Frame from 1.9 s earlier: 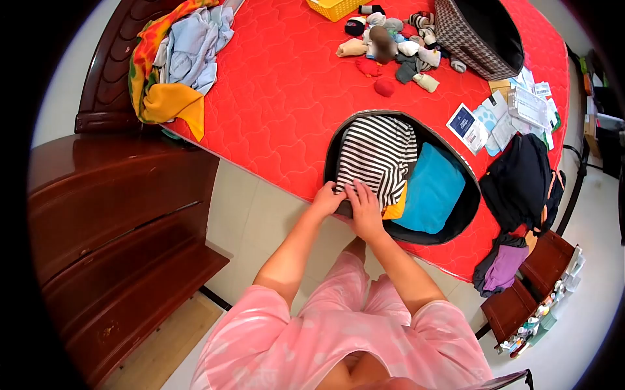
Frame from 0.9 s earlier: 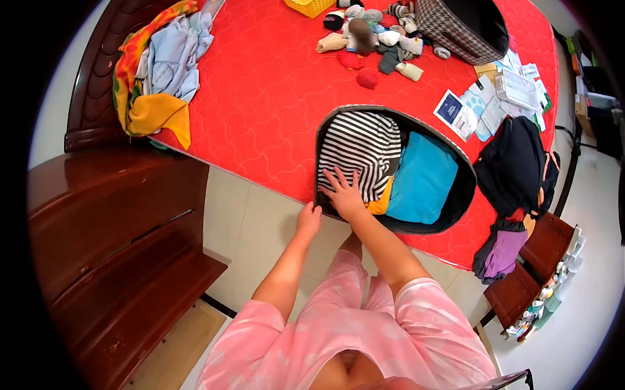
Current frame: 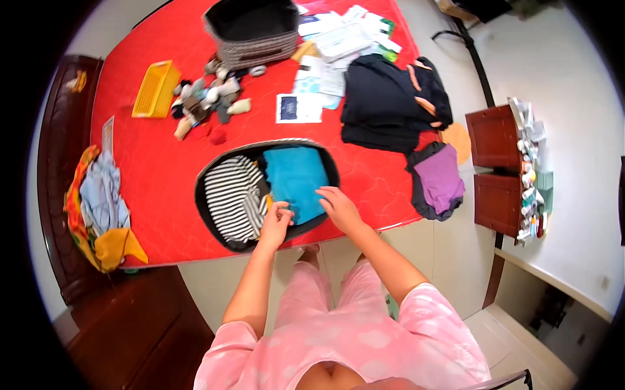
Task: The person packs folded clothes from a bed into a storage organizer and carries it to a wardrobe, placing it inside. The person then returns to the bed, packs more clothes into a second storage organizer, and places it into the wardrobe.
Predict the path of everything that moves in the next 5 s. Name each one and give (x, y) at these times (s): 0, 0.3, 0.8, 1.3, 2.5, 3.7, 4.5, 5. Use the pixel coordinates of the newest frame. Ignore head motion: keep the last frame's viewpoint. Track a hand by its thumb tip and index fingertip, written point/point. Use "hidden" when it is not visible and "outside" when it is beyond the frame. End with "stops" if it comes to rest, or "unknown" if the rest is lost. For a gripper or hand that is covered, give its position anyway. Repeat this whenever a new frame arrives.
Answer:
stack of folded purple and dark clothes: (436, 180) (436, 180) (436, 179) (423, 185) (286, 212) (290, 181) stops
left hand: (289, 212)/(287, 205) (385, 202)/(373, 188) (431, 181)/(409, 176) (413, 180)/(404, 181) (250, 215)/(251, 209) (297, 217)/(298, 202) (262, 241)/(264, 243) (287, 233)/(298, 240)
right hand: (323, 202)/(319, 192) (419, 195)/(432, 180) (450, 173)/(461, 162) (434, 180)/(442, 171) (294, 199)/(297, 188) (332, 210)/(332, 207) (290, 169)/(288, 164) (268, 145)/(277, 141)

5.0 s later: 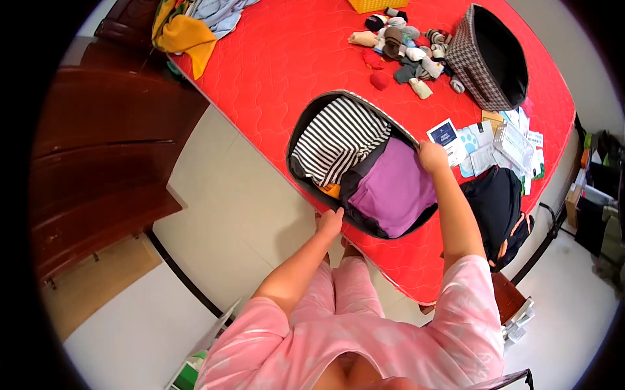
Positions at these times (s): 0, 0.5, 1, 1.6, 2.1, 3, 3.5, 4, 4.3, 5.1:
checked fabric storage organizer: (361, 164) (365, 174) (368, 174) (326, 212) (168, 270) (87, 266) (92, 261) stops
stack of folded purple and dark clothes: (391, 186) (351, 205) (352, 204) (310, 260) (166, 331) (80, 286) (88, 279) (91, 284) (92, 287) (99, 281)
left hand: (340, 207)/(337, 219) (313, 160)/(308, 163) (320, 161)/(311, 170) (251, 213)/(259, 210) (123, 297)/(131, 287) (77, 297)/(81, 291) (82, 294)/(85, 288) stops
right hand: (416, 145)/(422, 150) (390, 219)/(393, 225) (405, 187)/(402, 191) (386, 213)/(376, 217) (180, 274)/(187, 268) (75, 233)/(81, 240) (78, 230)/(84, 235) (81, 234)/(87, 240) (81, 237)/(87, 242) (80, 237)/(86, 230)

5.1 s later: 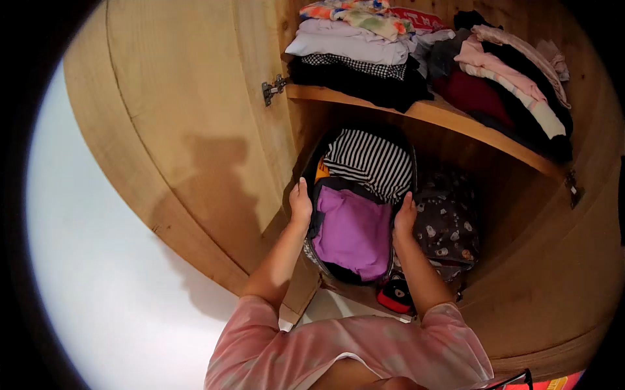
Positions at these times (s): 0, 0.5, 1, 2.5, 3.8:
checked fabric storage organizer: (359, 205) (357, 199) (349, 204) (352, 186) (342, 218)
stack of folded purple and dark clothes: (352, 230) (353, 222) (348, 224) (349, 181) (345, 208)
left hand: (300, 178)/(308, 180) (314, 174)/(316, 181) (316, 223)/(305, 214) (317, 186)/(318, 193) (418, 307)/(422, 307)
right hand: (412, 192)/(405, 194) (392, 204)/(396, 202) (372, 261)/(370, 263) (376, 193)/(375, 204) (424, 311)/(419, 304)

